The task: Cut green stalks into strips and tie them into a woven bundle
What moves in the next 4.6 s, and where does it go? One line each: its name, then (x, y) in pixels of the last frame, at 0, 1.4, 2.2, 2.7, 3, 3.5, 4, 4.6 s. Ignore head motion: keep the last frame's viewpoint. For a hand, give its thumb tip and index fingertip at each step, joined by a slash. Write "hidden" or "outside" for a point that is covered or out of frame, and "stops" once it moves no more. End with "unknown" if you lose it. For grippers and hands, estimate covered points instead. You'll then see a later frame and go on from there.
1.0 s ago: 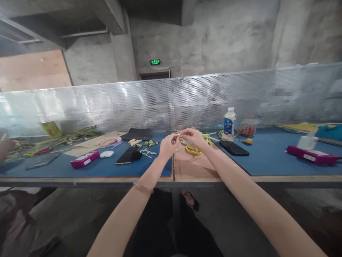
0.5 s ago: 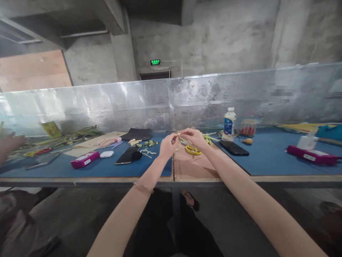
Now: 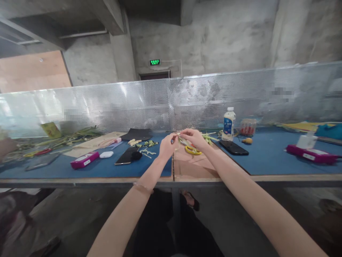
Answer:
bundle of pale green leaf strips: (181, 140) (181, 141) (180, 134) (178, 126) (168, 119) (163, 132) (164, 158) (168, 163)
left hand: (179, 138)/(178, 136) (179, 138)/(179, 137) (176, 117)/(178, 116) (169, 108)/(174, 112) (158, 99)/(163, 101) (147, 122)/(150, 121) (184, 152)/(187, 141) (178, 139)/(176, 150)
right hand: (181, 135)/(180, 135) (181, 135)/(180, 134) (178, 119)/(176, 115) (171, 125)/(171, 132) (168, 123)/(167, 131) (176, 135)/(179, 143) (181, 143)/(183, 139) (173, 95)/(169, 102)

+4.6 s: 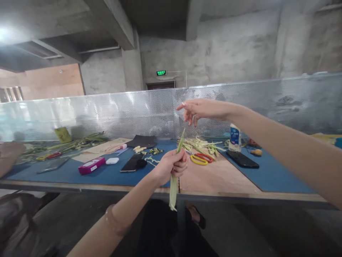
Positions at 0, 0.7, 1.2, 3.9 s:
bundle of pale green leaf strips: (175, 173) (176, 178) (179, 167) (172, 139)
left hand: (185, 149)/(182, 160) (182, 150)/(175, 159) (182, 144)/(186, 148) (175, 133)/(176, 141)
right hand: (181, 107)/(176, 113) (180, 147)/(176, 146) (180, 139)/(182, 142) (162, 168)/(164, 171)

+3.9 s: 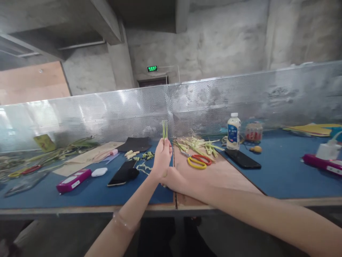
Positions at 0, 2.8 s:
bundle of pale green leaf strips: (165, 143) (154, 148)
left hand: (168, 137)/(169, 146) (159, 136)/(158, 144)
right hand: (156, 177)/(159, 180) (165, 163)/(163, 160)

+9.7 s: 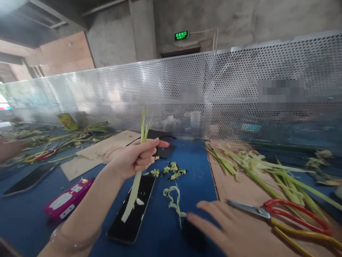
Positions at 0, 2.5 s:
bundle of pale green leaf strips: (139, 166) (133, 161)
clump of black thread: (192, 233) (195, 172)
left hand: (156, 142)/(164, 146) (138, 138)/(142, 138)
right hand: (195, 255)/(180, 225) (114, 237)/outside

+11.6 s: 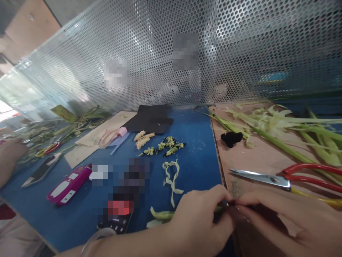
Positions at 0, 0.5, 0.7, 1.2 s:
bundle of pale green leaf strips: (184, 213) (192, 208) (192, 208) (187, 205)
left hand: (232, 211)/(235, 214) (222, 203)/(226, 209) (218, 201)/(225, 207) (211, 202)/(221, 207)

